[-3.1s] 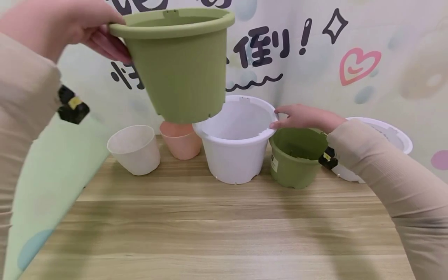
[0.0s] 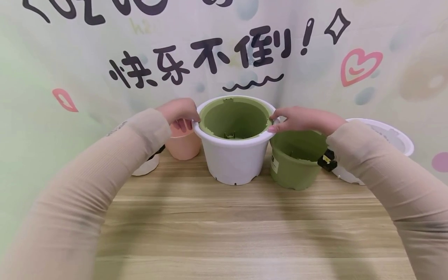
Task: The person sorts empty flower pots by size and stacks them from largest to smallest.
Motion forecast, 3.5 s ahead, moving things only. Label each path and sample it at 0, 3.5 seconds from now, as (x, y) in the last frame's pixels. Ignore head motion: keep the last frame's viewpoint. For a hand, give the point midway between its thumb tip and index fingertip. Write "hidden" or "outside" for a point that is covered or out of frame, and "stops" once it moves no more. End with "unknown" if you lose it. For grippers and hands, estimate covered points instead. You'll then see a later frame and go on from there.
medium white flower pot with label: (371, 149) (307, 65)
right hand: (268, 126) (341, 39)

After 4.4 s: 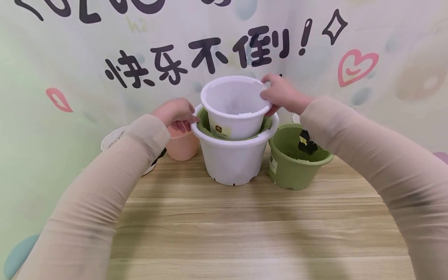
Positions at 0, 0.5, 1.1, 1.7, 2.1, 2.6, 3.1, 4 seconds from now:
medium white flower pot with label: (235, 111) (234, 119) (233, 121) stops
right hand: (263, 89) (259, 100) (260, 111) (258, 107) (257, 105) (252, 101) (254, 110) (277, 94)

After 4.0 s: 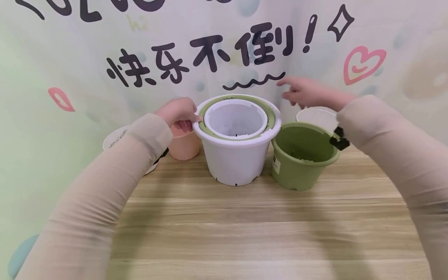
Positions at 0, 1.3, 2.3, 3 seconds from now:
small green flower pot with label: (302, 156) (303, 156) (329, 129) hidden
right hand: (280, 93) (327, 139) (360, 107) unknown

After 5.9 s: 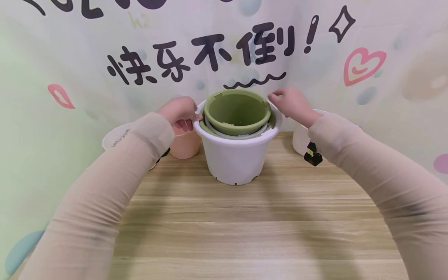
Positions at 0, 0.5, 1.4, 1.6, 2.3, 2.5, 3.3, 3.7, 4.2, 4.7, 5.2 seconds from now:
small cream ribbed flower pot: (115, 137) (115, 137) (115, 137) (133, 148) (131, 148) (130, 146) (133, 96) (171, 75) (228, 74) (240, 97) (238, 106)

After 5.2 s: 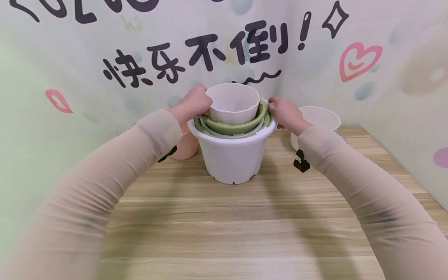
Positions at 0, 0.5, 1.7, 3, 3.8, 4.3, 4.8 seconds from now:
small cream ribbed flower pot: (318, 124) (318, 124) (318, 124) (318, 124) (307, 130) (306, 93) (277, 60)
left hand: (207, 101) (208, 105) (189, 113) (194, 113) stops
right hand: (268, 104) (268, 104) (268, 104) (343, 115) (327, 121) (330, 79) (308, 46)

